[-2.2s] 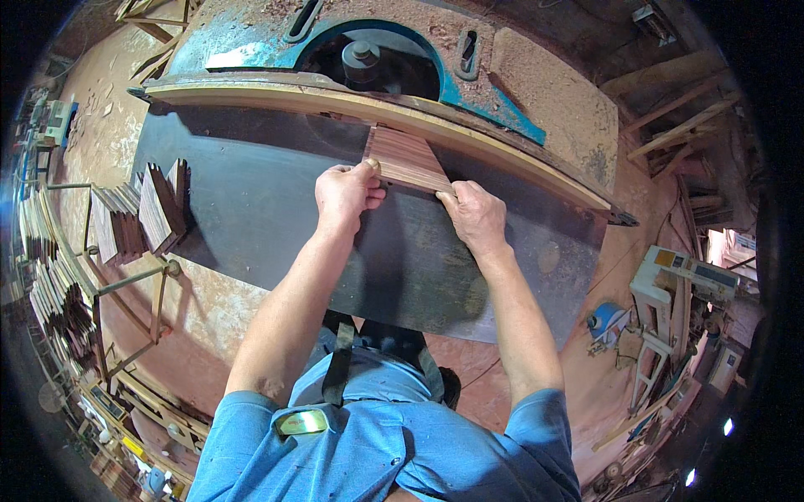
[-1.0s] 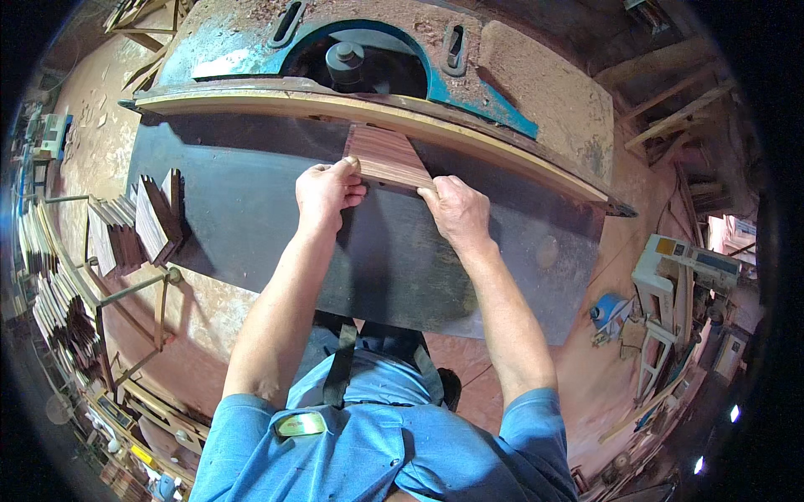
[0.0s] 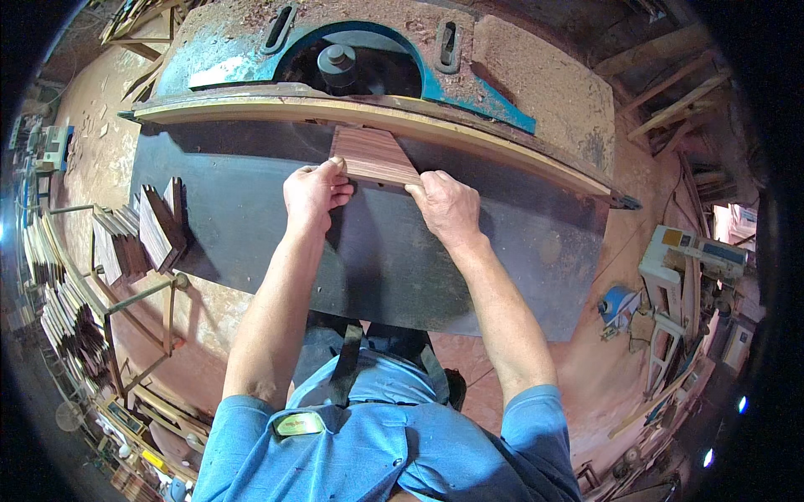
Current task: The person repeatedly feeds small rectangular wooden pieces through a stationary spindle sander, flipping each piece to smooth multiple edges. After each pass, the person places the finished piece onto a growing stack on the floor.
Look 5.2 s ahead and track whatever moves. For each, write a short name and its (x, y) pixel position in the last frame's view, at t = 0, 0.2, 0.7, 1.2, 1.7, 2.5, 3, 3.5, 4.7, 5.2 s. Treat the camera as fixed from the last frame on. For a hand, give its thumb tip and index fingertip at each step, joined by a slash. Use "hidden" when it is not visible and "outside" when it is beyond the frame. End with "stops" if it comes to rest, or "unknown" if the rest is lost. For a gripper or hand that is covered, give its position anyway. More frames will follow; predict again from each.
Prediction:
angle-cut reddish wooden piece: (373, 154) (371, 155) (363, 153) (354, 152) (345, 151) (317, 147) (288, 220) (343, 215) (399, 166) (403, 153)
left hand: (340, 157)/(336, 169) (338, 157)/(335, 169) (329, 158)/(329, 168) (322, 155)/(320, 166) (313, 155)/(311, 165) (284, 151)/(285, 162) (252, 229)/(251, 220) (295, 211)/(310, 202) (371, 177)/(368, 188) (370, 161)/(369, 174)
right hand: (410, 190)/(428, 190) (408, 189)/(426, 190) (400, 187)/(419, 189) (393, 186)/(411, 187) (383, 184)/(402, 185) (353, 177)/(371, 177) (320, 255)/(336, 235) (393, 230)/(381, 211) (418, 179)/(410, 198) (416, 170)/(411, 191)

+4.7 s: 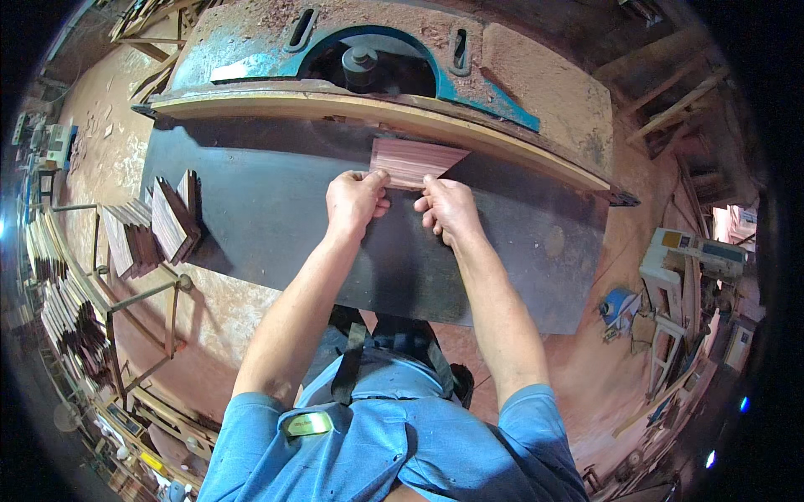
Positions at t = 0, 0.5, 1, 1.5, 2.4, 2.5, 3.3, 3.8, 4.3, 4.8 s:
angle-cut reddish wooden piece: (412, 163) (416, 152) (411, 150) (403, 149) (378, 145) (376, 145) (345, 141) (325, 139) (279, 139) (230, 254)
left hand: (385, 173)/(382, 184) (385, 159)/(383, 171) (379, 156)/(378, 170) (368, 155)/(371, 166) (342, 150)/(344, 160) (341, 150)/(343, 160) (308, 146)/(310, 155) (291, 145)/(293, 153) (250, 148)/(253, 158) (203, 290)/(200, 284)
right hand: (429, 176)/(422, 195) (427, 168)/(423, 187) (423, 166)/(417, 185) (414, 163)/(408, 180) (388, 160)/(383, 181) (386, 159)/(381, 181) (352, 153)/(347, 175) (334, 151)/(329, 173) (290, 150)/(287, 168) (242, 261)/(240, 247)

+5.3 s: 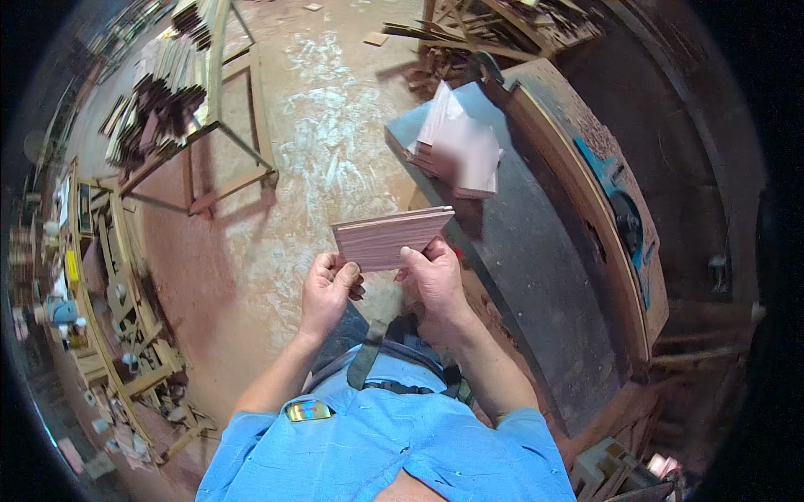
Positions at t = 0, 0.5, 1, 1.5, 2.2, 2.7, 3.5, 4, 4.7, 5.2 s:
angle-cut reddish wooden piece: (389, 238) (219, 241) (157, 211) (155, 123) (166, 130) (169, 129) (116, 193) (100, 203) (117, 184) (125, 182)
bunch of angle-cut reddish wooden pieces: hidden (172, 123) (172, 123) (172, 123) (182, 133) (184, 131) (130, 186) (114, 199) (131, 183) (136, 184)
left hand: (355, 263)/(352, 262) (230, 270)/(195, 238) (170, 226)/(145, 214) (164, 133)/(147, 133) (158, 133)/(166, 136) (163, 137)/(167, 140) (108, 204)/(122, 194) (96, 208)/(106, 199) (113, 188)/(122, 183) (119, 188)/(125, 186)
right hand: (401, 249)/(401, 239) (223, 245)/(227, 242) (190, 213)/(196, 214) (214, 153)/(217, 159) (172, 127)/(179, 130) (172, 131)/(175, 135) (119, 178)/(129, 176) (130, 189)/(144, 182) (129, 184)/(135, 187) (120, 196)/(125, 192)

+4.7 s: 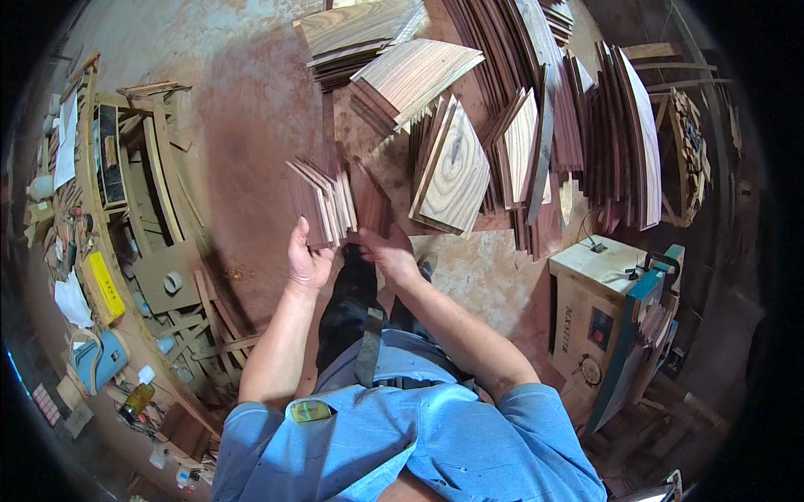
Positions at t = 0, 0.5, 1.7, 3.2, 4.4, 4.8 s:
angle-cut reddish wooden piece: (309, 208) (325, 203) (358, 194) hidden hidden hidden
bunch of angle-cut reddish wooden pieces: (328, 201) (332, 200) (364, 203) hidden hidden hidden
small stack of dark reddish wooden pieces: (371, 202) (405, 260) (456, 8) hidden hidden hidden
left hand: (301, 218)/(318, 205) (317, 220)/(316, 206) (357, 213)/(338, 200) (635, 336)/(635, 327) (630, 372)/(629, 372) (628, 370)/(623, 369)
right hand: (366, 228)/(371, 232) (419, 298)/(426, 287) (589, 99)/(572, 90) (602, 378)/(599, 374) (620, 386)/(628, 383) (625, 381)/(619, 382)

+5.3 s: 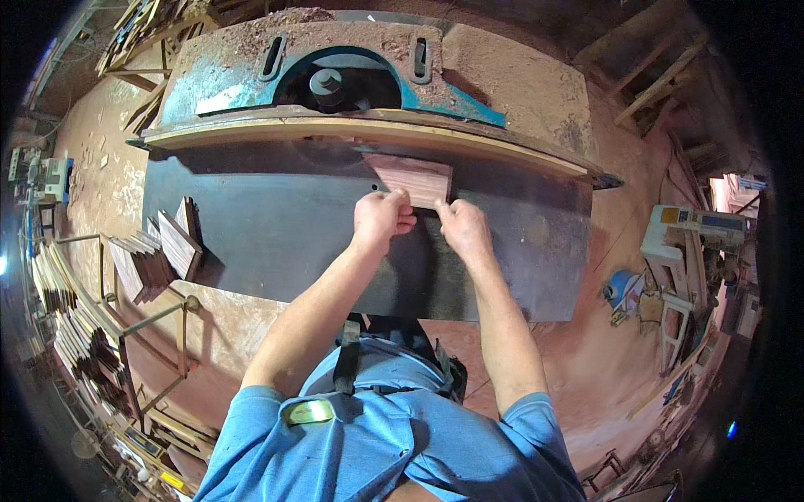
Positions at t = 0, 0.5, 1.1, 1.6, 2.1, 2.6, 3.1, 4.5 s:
angle-cut reddish wooden piece: (413, 179) (420, 167) (399, 164) (384, 163) (370, 163) (348, 160) (338, 158) (270, 219)
left hand: (403, 191)/(404, 204) (409, 177)/(414, 188) (384, 175)/(388, 183) (369, 174)/(371, 181) (354, 171)/(359, 180) (331, 169)/(336, 177) (320, 170)/(326, 175) (256, 231)/(262, 237)
right hand: (436, 202)/(449, 221) (444, 188)/(457, 206) (420, 185)/(434, 202) (406, 184)/(420, 199) (392, 182)/(407, 197) (369, 180)/(384, 197) (358, 178)/(373, 195) (298, 225)/(313, 214)

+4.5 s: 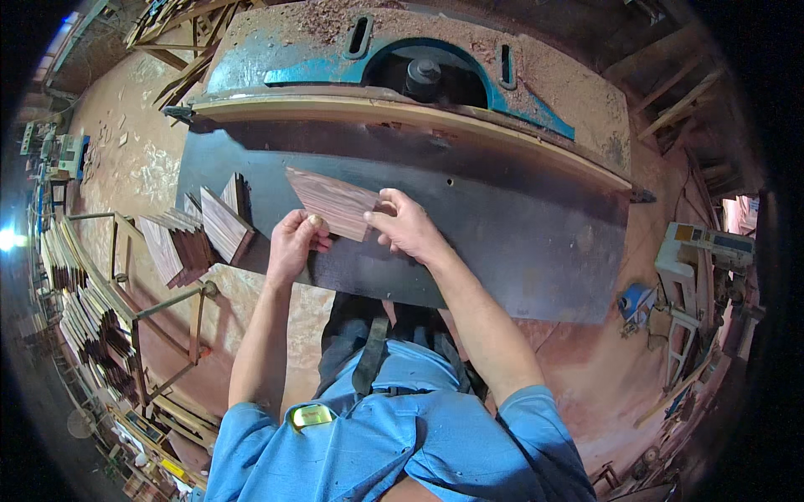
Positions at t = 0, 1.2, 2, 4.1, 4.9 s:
angle-cut reddish wooden piece: (334, 203) (464, 185) (455, 161) (417, 154) (401, 151)
left hand: (317, 215)/(321, 222) (426, 192)/(416, 190) (411, 167)/(405, 171) (361, 157)/(367, 163) (345, 155)/(351, 159)
right hand: (368, 212)/(379, 202) (486, 204)/(493, 219) (477, 178)/(485, 196) (438, 170)/(447, 191) (422, 167)/(431, 188)

